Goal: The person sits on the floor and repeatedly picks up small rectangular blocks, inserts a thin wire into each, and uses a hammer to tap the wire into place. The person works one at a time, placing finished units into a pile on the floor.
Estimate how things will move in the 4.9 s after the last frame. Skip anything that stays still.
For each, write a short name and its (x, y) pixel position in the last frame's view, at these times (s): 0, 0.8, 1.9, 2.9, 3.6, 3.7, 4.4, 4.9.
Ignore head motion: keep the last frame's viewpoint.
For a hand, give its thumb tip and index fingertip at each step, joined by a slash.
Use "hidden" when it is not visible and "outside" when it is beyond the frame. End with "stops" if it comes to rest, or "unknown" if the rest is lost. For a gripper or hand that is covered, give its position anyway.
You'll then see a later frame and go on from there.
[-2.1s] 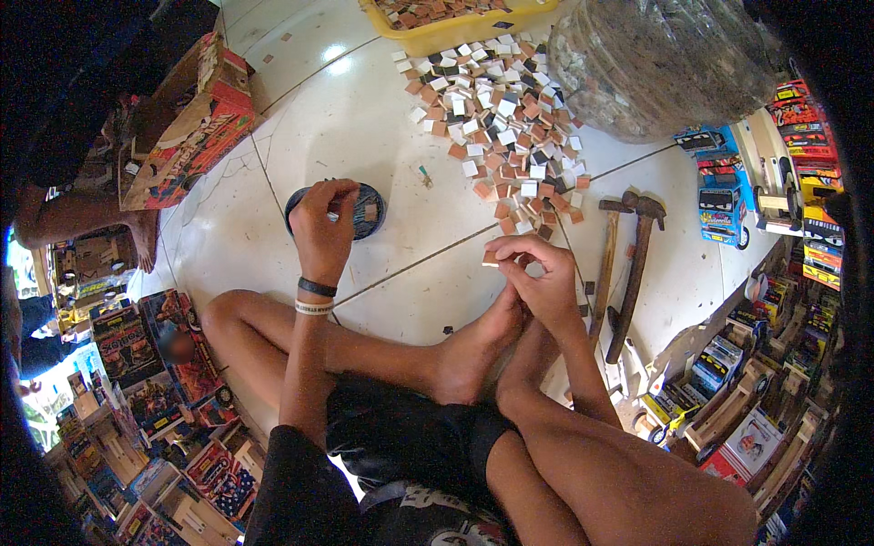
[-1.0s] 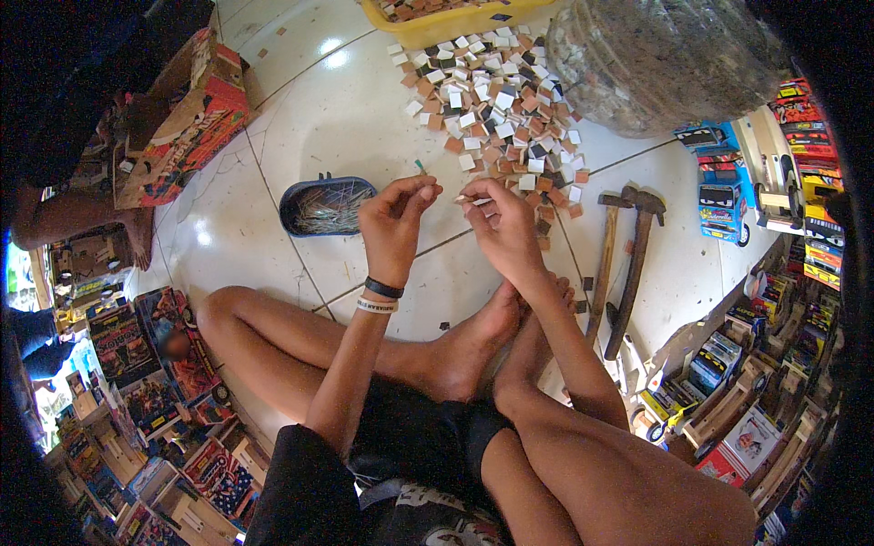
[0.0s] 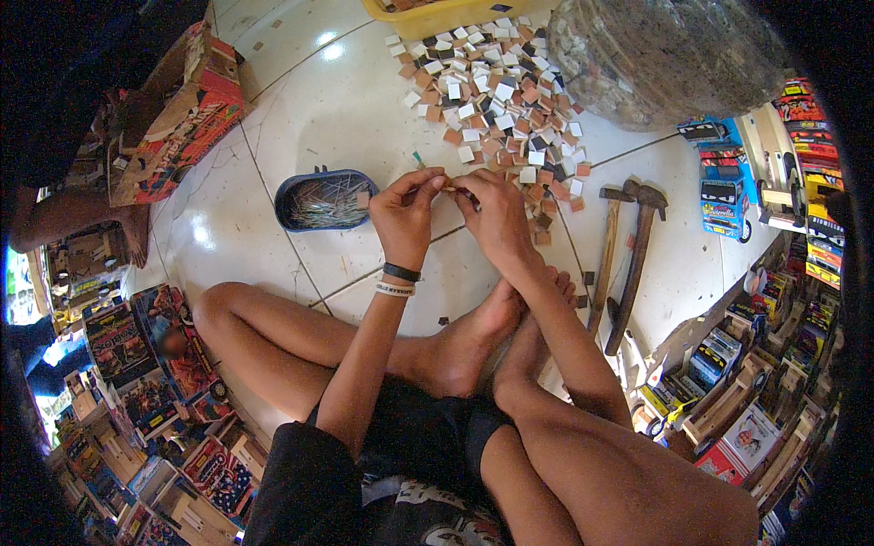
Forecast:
hammer with light wooden handle: (605, 259) (605, 259) (515, 223) (515, 249) (496, 247) stops
small square brown-and-white block: (452, 188) (453, 187) (452, 188) (445, 189) (484, 248) (485, 254) (481, 286) (477, 285)
thin metal wire pin: (442, 186) (445, 185) (447, 184) (437, 181) (464, 229) (464, 234) (456, 254) (452, 256)
left hand: (438, 180)/(438, 172) (440, 184)/(442, 177) (433, 191)/(444, 181) (435, 175)/(438, 170) (451, 217)/(461, 212) (455, 224)/(458, 220) (466, 250)/(453, 248) (467, 259)/(446, 256)
right hand: (456, 196)/(454, 183) (459, 194)/(457, 177) (540, 272)/(532, 218) (525, 285)/(523, 236) (491, 242)/(481, 269) (489, 250)/(483, 283) (485, 272)/(481, 303) (490, 271)/(487, 316)

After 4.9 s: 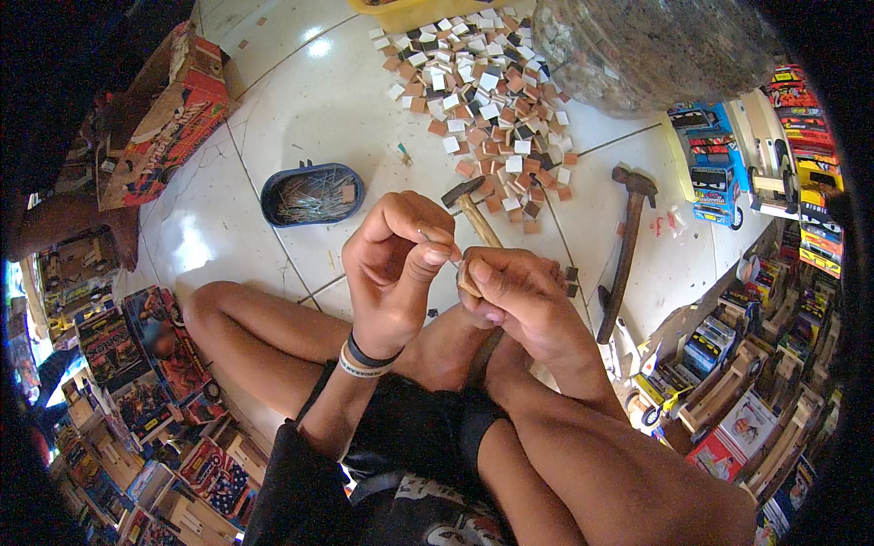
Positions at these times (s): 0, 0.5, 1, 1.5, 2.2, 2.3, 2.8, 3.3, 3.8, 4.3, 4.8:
hammer with light wooden handle: (489, 238) (489, 238) (500, 224) (459, 204) (480, 195) (471, 199) (483, 199) (486, 164) (473, 188) (472, 197) (480, 194)
small square brown-and-white block: (463, 273) (423, 191) (422, 173) stops
thin metal wire pin: (436, 244) (413, 179) (414, 172) hidden hidden hidden hidden (418, 174) stops
left hand: (451, 247)/(430, 244) (416, 173)/(414, 178) (416, 172)/(412, 172) (409, 173)/(407, 175) (415, 172)/(415, 173) stops
right hand: (476, 259)/(474, 305) (498, 244)/(515, 210) (520, 277)/(521, 227) (507, 264)/(486, 219) (513, 252)/(504, 195) (509, 253)/(502, 192) (524, 235)/(510, 184) (534, 222)/(517, 171) (531, 243)/(511, 195) (527, 250)/(507, 203) (527, 252)/(506, 204)

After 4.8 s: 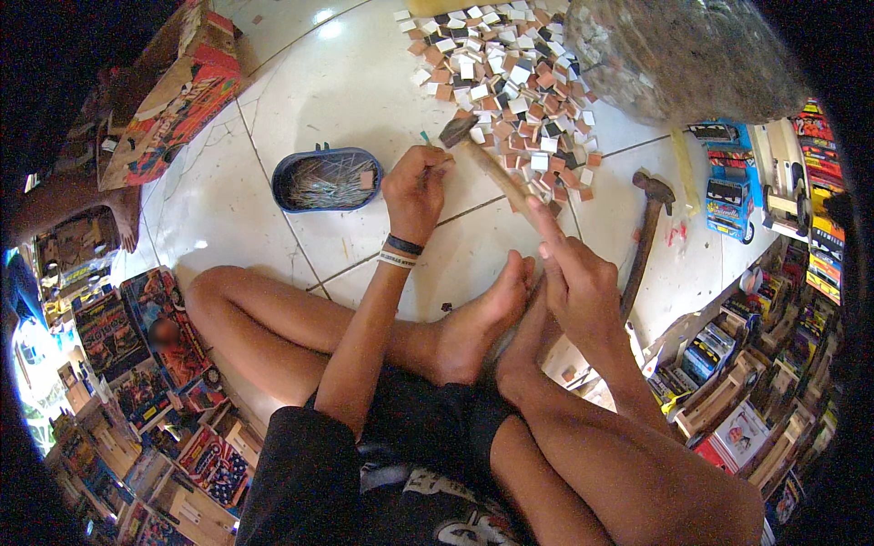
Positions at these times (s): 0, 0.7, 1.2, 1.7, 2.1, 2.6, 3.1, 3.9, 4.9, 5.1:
hammer with light wooden handle: (512, 192) (563, 251) (607, 267) stops
thin metal wire pin: (440, 164) (420, 144) hidden hidden hidden hidden hidden hidden hidden hidden
small square brown-and-white block: hidden hidden hidden hidden (596, 163) (449, 182) (449, 168) (449, 171) (463, 165) (464, 166)
thin metal wire pin: hidden hidden hidden hidden hidden hidden (311, 182) (352, 166) hidden hidden
left hand: (437, 163)/(437, 164) (396, 132)/(407, 135) outside (341, 176)/(330, 164) (336, 179)/(333, 172) (341, 186)/(330, 176) (302, 187)/(298, 166) (344, 170)/(344, 156) (446, 231)/(465, 196) (437, 223)/(450, 203)
right hand: (548, 252)/(531, 202) (566, 295)/(572, 251) (584, 296)/(606, 274) (608, 189)/(618, 170) (584, 165)/(596, 168) (452, 189)/(451, 179) (451, 175)/(452, 165) (450, 174)/(449, 168) (465, 167)/(463, 156) (465, 169)/(462, 157)

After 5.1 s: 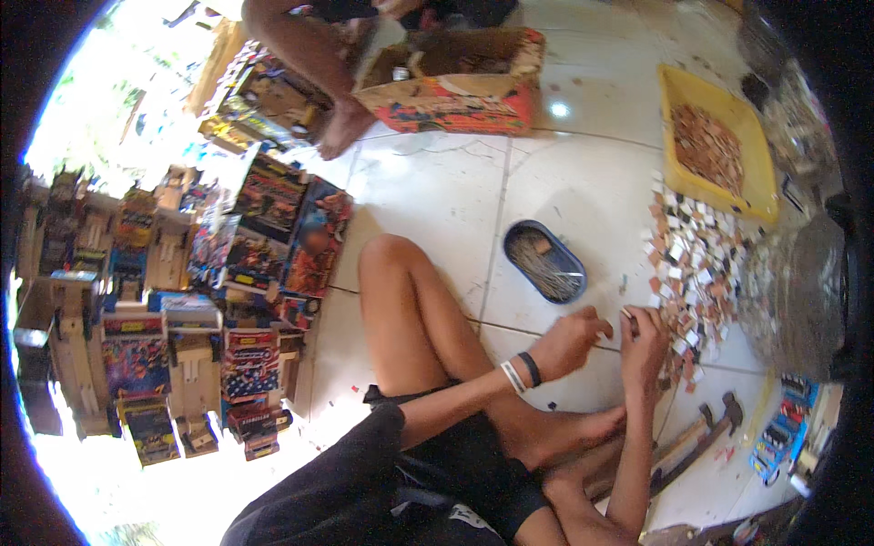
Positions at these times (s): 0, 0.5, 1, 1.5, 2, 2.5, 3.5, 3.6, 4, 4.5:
hammer with light wooden handle: (672, 442) (672, 442) (672, 442) (672, 442) (672, 442) (672, 442) (697, 420) (673, 388) (653, 357) (654, 361)
left hand: (587, 342)/(606, 335) (613, 313)/(615, 307) (623, 303)/(623, 294) (627, 296)/(627, 293) (623, 297)/(623, 294) (624, 299)/(623, 295) (623, 307)/(628, 306) stops
right hand: (628, 318)/(631, 308) (620, 319)/(624, 308) (622, 318)/(627, 309) (622, 318)/(627, 307) (623, 319)/(627, 310) (622, 318)/(627, 308) (665, 434)/(685, 417) (656, 420)/(682, 388) (640, 399)/(664, 357) (636, 400)/(659, 357)

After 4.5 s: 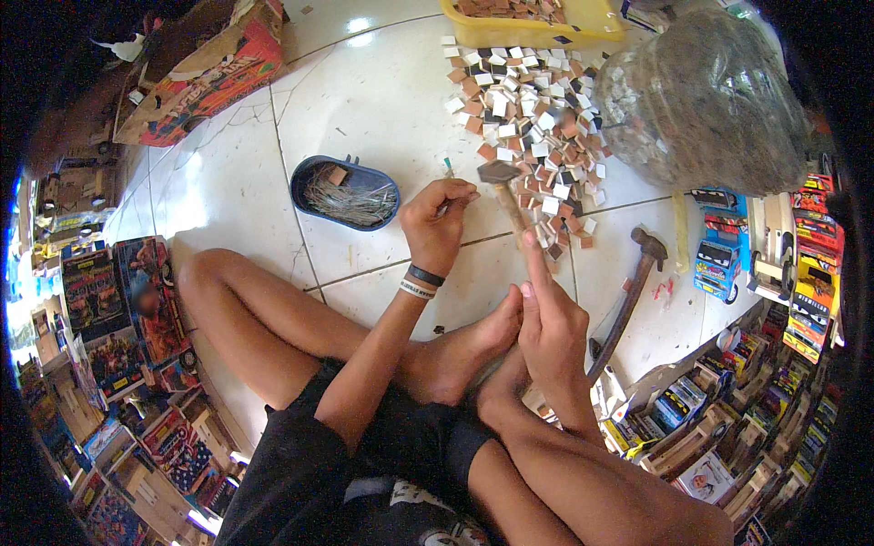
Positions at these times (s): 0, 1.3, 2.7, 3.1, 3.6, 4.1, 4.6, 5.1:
hammer with light wooden handle: (524, 238) (547, 247) (597, 272) (615, 286) stops
small square brown-and-white block: hidden hidden hidden hidden hidden (572, 226) (482, 195) (454, 196)
thin metal wire pin: hidden hidden hidden hidden hidden (340, 177) (373, 185) (446, 192)
left hand: (464, 192)/(465, 191) (459, 195)/(466, 193) outside (363, 145)/(357, 138) (348, 193)/(349, 185) (335, 174)/(337, 167) (364, 183)/(371, 178) (439, 191)/(438, 184)
right hand: (525, 287)/(526, 233) (534, 284)/(549, 229) (587, 296)/(606, 258) (604, 299)/(619, 274) (601, 286)/(624, 257) (575, 229)/(584, 228) (483, 204)/(485, 193) (457, 202)/(460, 191)

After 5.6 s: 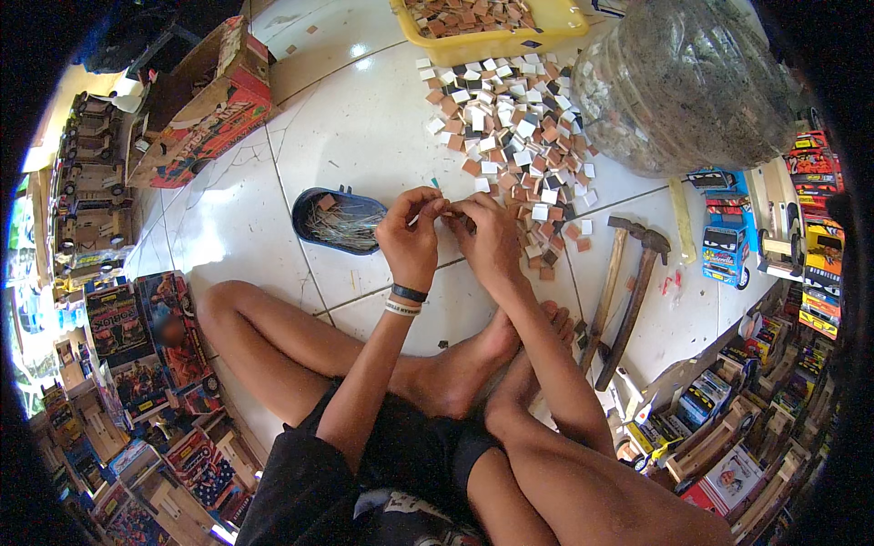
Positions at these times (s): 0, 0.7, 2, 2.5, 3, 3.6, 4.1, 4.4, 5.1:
hammer with light wooden handle: (609, 284) (609, 284) (518, 261) (490, 257) (498, 271) (473, 258) (473, 258) (473, 258) (504, 290)
small square brown-and-white block: (448, 210) (449, 212) (453, 212) (449, 214) (449, 216) (448, 220) (480, 278) (474, 285) (445, 191)
thin metal wire pin: (441, 206) (442, 211) (446, 213) hidden hidden (437, 215) (459, 267) (454, 276) (438, 191)
left hand: (434, 201)/(435, 195) (435, 209)/(436, 204) (442, 214)/(444, 210) (441, 215)/(442, 212) (441, 218)/(444, 209) (428, 213)/(438, 212) (445, 258)/(455, 265) (440, 263)/(449, 274) (437, 189)/(439, 186)
right hand: (453, 221)/(450, 209) (456, 221)/(452, 207) (531, 302)/(523, 253) (515, 303)/(503, 254) (514, 307)/(502, 258) (507, 293)/(513, 258) (487, 265)/(477, 288) (481, 271)/(469, 292) (532, 317)/(544, 307)

